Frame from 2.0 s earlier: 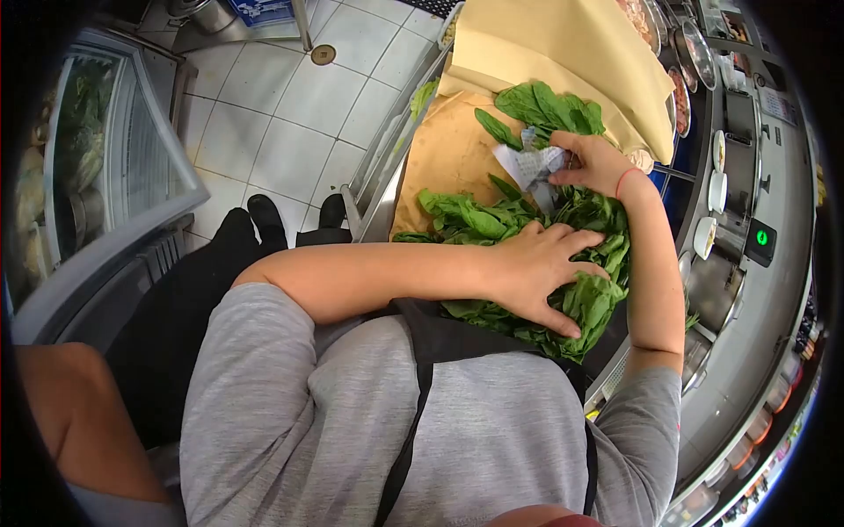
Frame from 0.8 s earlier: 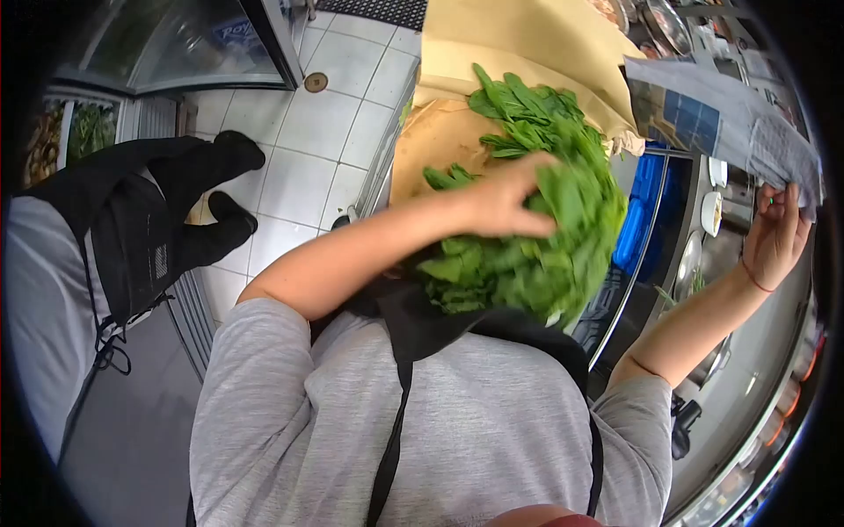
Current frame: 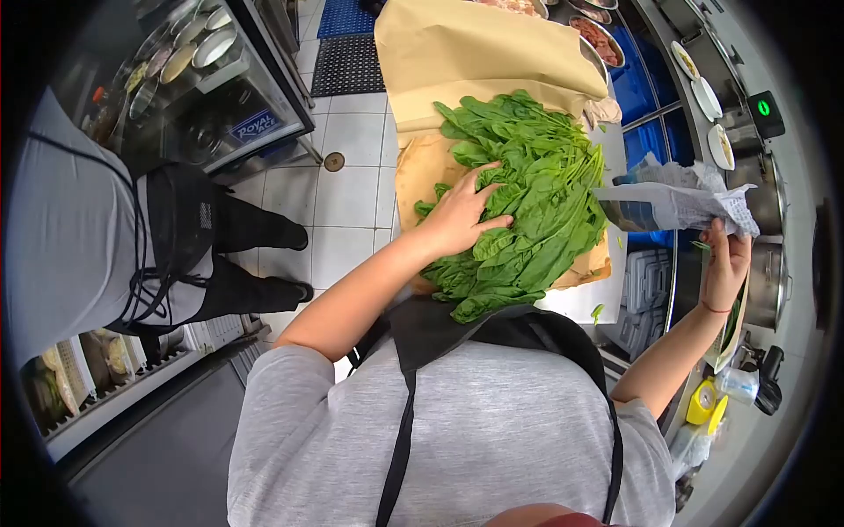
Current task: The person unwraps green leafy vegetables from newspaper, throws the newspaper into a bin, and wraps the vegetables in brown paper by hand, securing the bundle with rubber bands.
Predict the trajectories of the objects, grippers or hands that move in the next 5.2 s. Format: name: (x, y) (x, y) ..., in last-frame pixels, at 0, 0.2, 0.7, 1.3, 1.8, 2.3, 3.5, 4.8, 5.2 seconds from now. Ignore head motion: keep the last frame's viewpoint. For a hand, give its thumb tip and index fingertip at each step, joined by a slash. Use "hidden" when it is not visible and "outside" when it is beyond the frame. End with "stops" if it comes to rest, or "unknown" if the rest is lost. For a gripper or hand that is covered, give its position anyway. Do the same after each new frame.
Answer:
crumpled newspaper sheet: (675, 198) (675, 201) (693, 255) (669, 427) (635, 433) (613, 475) (602, 454) hidden hidden
large brown wrapping paper: (481, 86) (481, 86) (481, 86) (481, 86) (481, 86) (481, 86) (481, 86) (481, 86) (517, 104)
left hand: (511, 221)/(498, 181) (496, 203)/(494, 162) (471, 127)/(450, 88) (512, 275)/(546, 258) (589, 350)/(616, 339) (606, 349)/(611, 347) (611, 402)/(618, 387) (461, 250)/(507, 202) (464, 242)/(511, 200)
right hand: (718, 222)/(722, 208) (711, 224)/(717, 214) (721, 285)/(728, 275) (691, 463)/(699, 454) (631, 455)/(641, 450) (615, 478)/(614, 481) (604, 437)/(605, 440) (607, 243)/(612, 237) (574, 290)/(576, 275)

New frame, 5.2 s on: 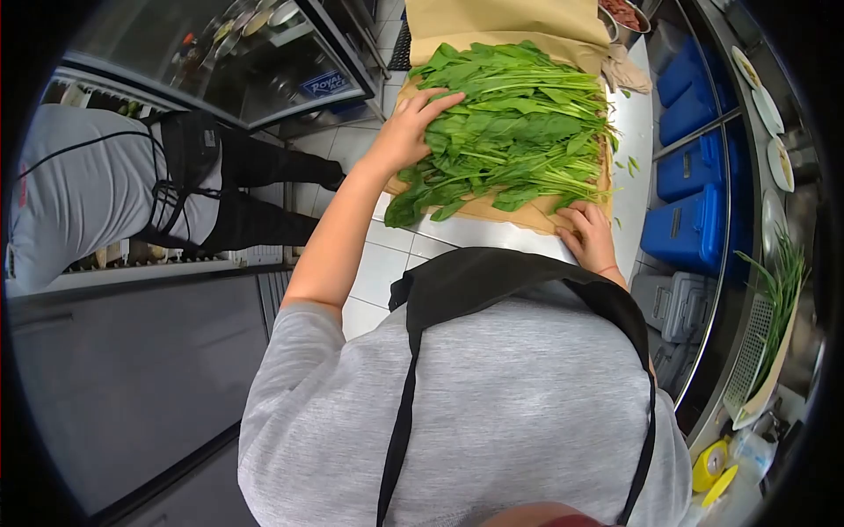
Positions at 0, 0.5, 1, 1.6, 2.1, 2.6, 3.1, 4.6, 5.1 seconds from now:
large brown wrapping paper: (508, 40) (528, 44) (537, 210) (550, 216) (548, 211) (540, 212) (545, 215) (523, 25) (523, 25)
torn scrap of brown paper: hidden hidden hidden (649, 186) (631, 123) stops
left hand: (422, 137)/(460, 95) (425, 131)/(464, 91) (455, 191)/(479, 120) (445, 178)/(482, 131) (463, 203)/(485, 162) (472, 224)/(472, 209) (472, 206)/(466, 204) (436, 198)/(441, 182) (434, 92)/(454, 77)
right hand: (561, 231)/(563, 213) (590, 218)/(595, 205) (586, 223)/(593, 210) (664, 192)/(664, 183) (599, 210)/(614, 193) (600, 210)/(613, 197) (607, 160)/(604, 146) (488, 198)/(481, 172) (544, 178)/(551, 148)

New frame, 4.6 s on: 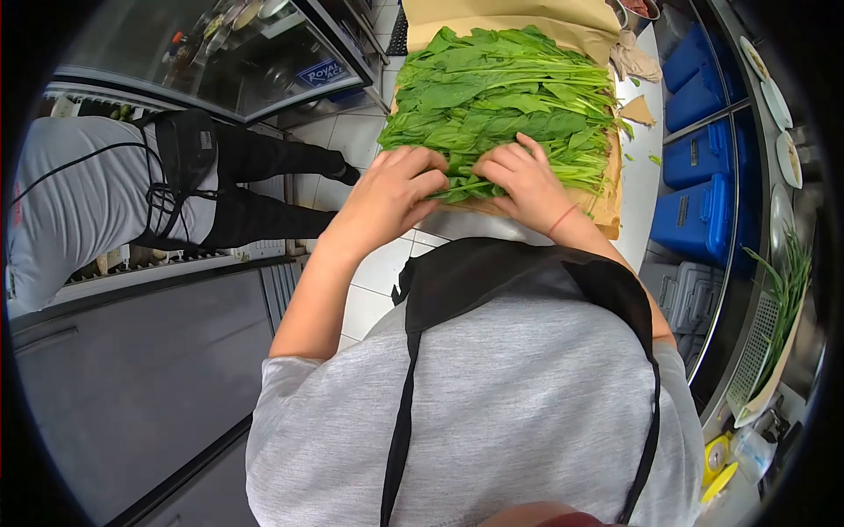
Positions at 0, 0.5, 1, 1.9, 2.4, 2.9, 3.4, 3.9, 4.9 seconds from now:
bunch of green leafy vegetables: (498, 112) (497, 119) (519, 123) (515, 136) (518, 144) (526, 145) (536, 141) (523, 149) (512, 135)
left hand: (433, 199)/(437, 183) (424, 89)/(446, 71) (417, 29)/(431, 20) (496, 76)/(527, 21) (502, 145)/(522, 64) (547, 84)/(521, 35) (556, 106)/(540, 76) (557, 144)/(596, 102) (489, 241)/(497, 227)
right hand: (489, 195)/(480, 169) (549, 174)/(556, 143) (606, 196)/(602, 166) (653, 170)/(660, 146) (568, 215)/(572, 204) (546, 238)/(538, 225) (556, 223)/(544, 215) (554, 266)/(560, 245) (564, 247)/(571, 240)

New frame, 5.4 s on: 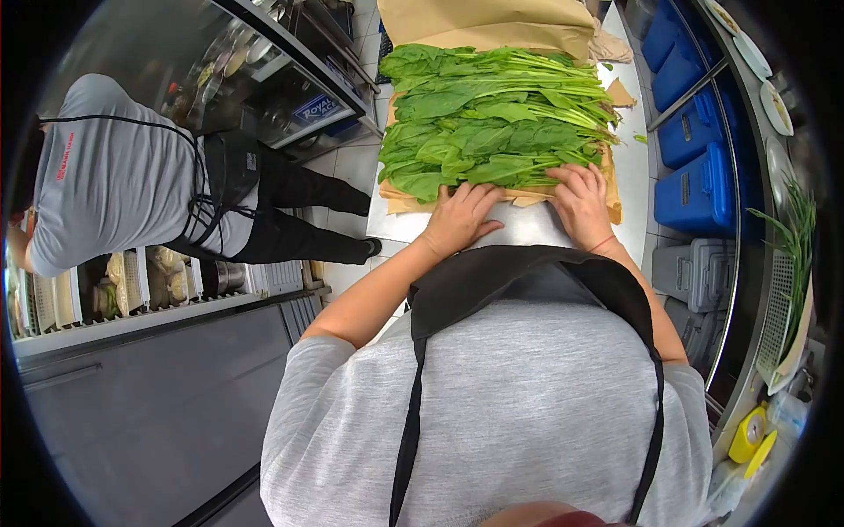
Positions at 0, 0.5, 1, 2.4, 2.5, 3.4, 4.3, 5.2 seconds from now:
bunch of green leafy vegetables: (494, 119) (497, 145) (495, 139) (493, 144) (498, 145) (527, 60) (464, 54) (522, 91)
large brown wrapping paper: (488, 32) (488, 53) (491, 49) (503, 78) (505, 75) (495, 84) (477, 77) (507, 103)
left hand: (491, 210)/(499, 194) (494, 234)/(497, 228) (491, 206)/(502, 197) (504, 208)/(500, 199) (507, 202)/(504, 191) (494, 78)/(491, 88) (469, 120)/(483, 57) (485, 125)/(505, 106)
right hand: (553, 200)/(556, 196) (571, 227)/(576, 221) (560, 132)/(561, 124) outside outside (544, 131)/(513, 63) (506, 64)/(512, 45) (556, 119)/(547, 106)

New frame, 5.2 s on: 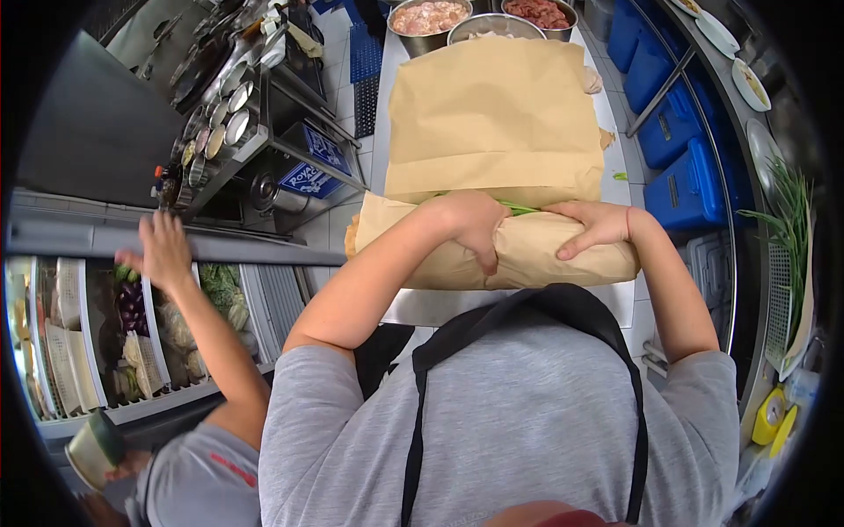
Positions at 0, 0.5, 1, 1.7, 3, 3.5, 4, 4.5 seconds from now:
large brown wrapping paper: (498, 198) (491, 199) (493, 201) (491, 195) (489, 209) (481, 217) (481, 198) (467, 171)
left hand: (482, 267)/(500, 224) (483, 250)/(500, 225) (490, 255)/(504, 183) (480, 231)/(492, 173) (483, 257)/(496, 181) (471, 253)/(483, 188) (462, 216)/(485, 181) (467, 219)/(461, 138)
right hand: (558, 255)/(545, 211) (548, 261)/(532, 189) (549, 261)/(518, 188) (549, 225)/(514, 170) (541, 243)/(511, 179) (524, 245)/(489, 181) (513, 227)/(475, 162) (493, 176)/(467, 142)

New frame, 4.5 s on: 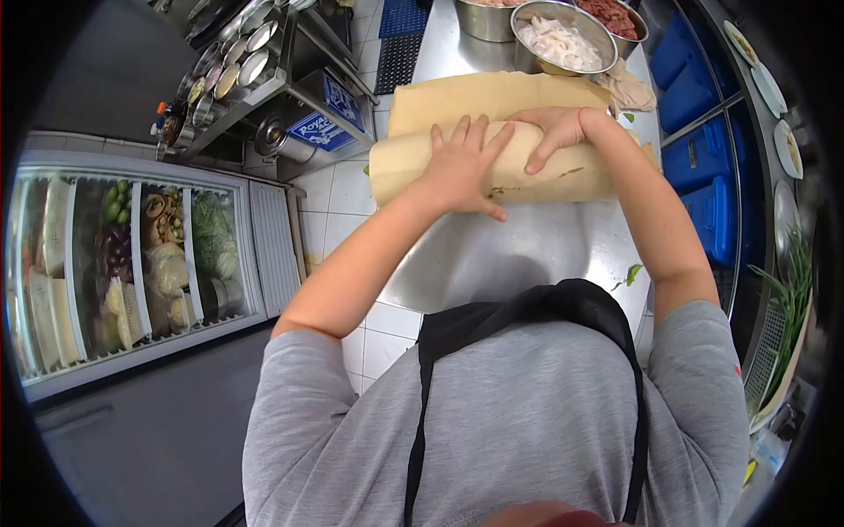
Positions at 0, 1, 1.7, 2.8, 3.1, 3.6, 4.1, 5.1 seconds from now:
large brown wrapping paper: (508, 161) (520, 240) (517, 206) (508, 249) (495, 246) (496, 246) (495, 249) (503, 249)
left hand: (497, 212)/(509, 125) (503, 272)/(501, 207) (506, 189)/(483, 169) (512, 279)/(514, 212) (581, 288)/(570, 272) (587, 274)/(579, 268) (587, 282)/(580, 280) (526, 212)/(516, 206)
right hand: (537, 174)/(510, 128) (544, 266)/(538, 191) (526, 179)/(526, 154) (514, 256)/(535, 207) (532, 232)/(538, 207) (539, 225)/(538, 207) (534, 234)/(537, 207) (595, 277)/(581, 247)

